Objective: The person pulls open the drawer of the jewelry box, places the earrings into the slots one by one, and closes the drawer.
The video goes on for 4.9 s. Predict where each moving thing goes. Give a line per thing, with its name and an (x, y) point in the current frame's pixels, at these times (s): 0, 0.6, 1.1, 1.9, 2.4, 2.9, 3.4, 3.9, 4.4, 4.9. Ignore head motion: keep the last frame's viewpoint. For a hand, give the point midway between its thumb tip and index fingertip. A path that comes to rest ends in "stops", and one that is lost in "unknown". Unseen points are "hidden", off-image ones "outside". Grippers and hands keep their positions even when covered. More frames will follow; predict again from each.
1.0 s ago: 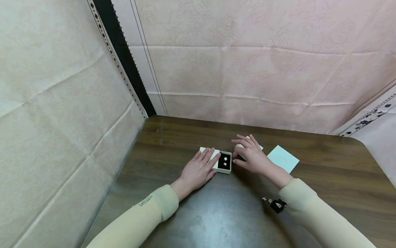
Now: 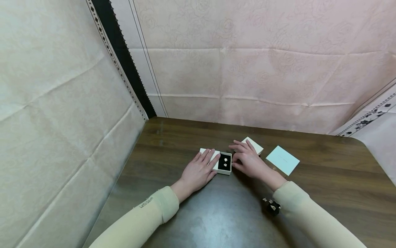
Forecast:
white jewelry box with drawer: (253, 146) (253, 146) (253, 146) (253, 146) (253, 146) (253, 146) (253, 146) (251, 151) (250, 151) (248, 153)
right hand: (232, 164) (229, 164) (225, 163) (221, 163) (226, 161) (245, 161) (253, 159) (249, 151) (244, 149) (243, 153)

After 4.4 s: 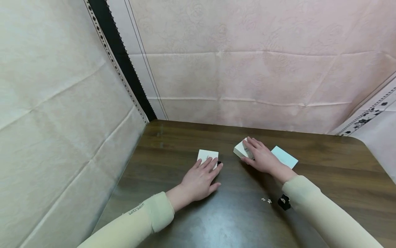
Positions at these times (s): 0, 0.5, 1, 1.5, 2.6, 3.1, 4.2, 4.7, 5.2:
white jewelry box with drawer: (246, 150) (245, 152) (242, 160) (240, 167) stops
left hand: (220, 174) (220, 176) (220, 177) (220, 178) (231, 176) (242, 175) (247, 174) unknown
right hand: (242, 150) (241, 153) (239, 162) (237, 169) (247, 162) (258, 164) (253, 164) (256, 164) (256, 166)

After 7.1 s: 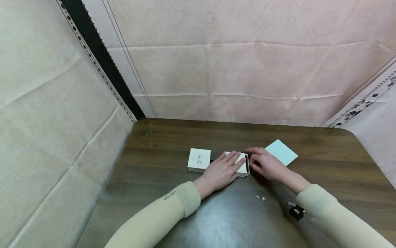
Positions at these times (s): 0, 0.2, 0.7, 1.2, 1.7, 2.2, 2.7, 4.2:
right hand: (249, 165) (251, 166) (255, 165) (258, 165) (259, 166) (261, 178) (258, 189) (257, 196)

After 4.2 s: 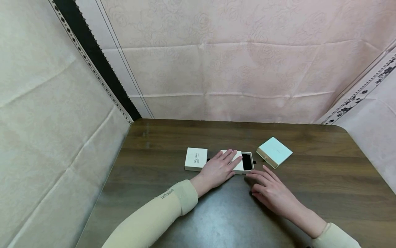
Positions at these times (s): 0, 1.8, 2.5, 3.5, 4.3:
small flower-shaped earring: (252, 194) (247, 159) stops
right hand: (252, 193) (246, 158) stops

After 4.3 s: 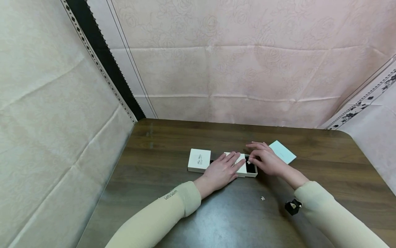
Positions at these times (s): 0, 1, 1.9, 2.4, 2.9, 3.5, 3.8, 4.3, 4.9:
right hand: (248, 162) (249, 162) (248, 161) (249, 160) (249, 160) (254, 162) (260, 169) (262, 184) (262, 195)

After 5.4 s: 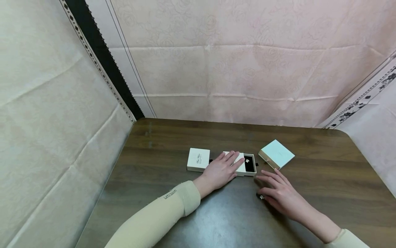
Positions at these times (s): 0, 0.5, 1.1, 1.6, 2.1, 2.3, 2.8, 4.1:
small flower-shaped earring: (261, 197) (261, 198) (259, 195) (261, 184) (261, 183) (262, 184) (260, 175) (257, 185)
right hand: (259, 196) (260, 198) (258, 194) (260, 182) (261, 182) (261, 183) (259, 175) (257, 184)

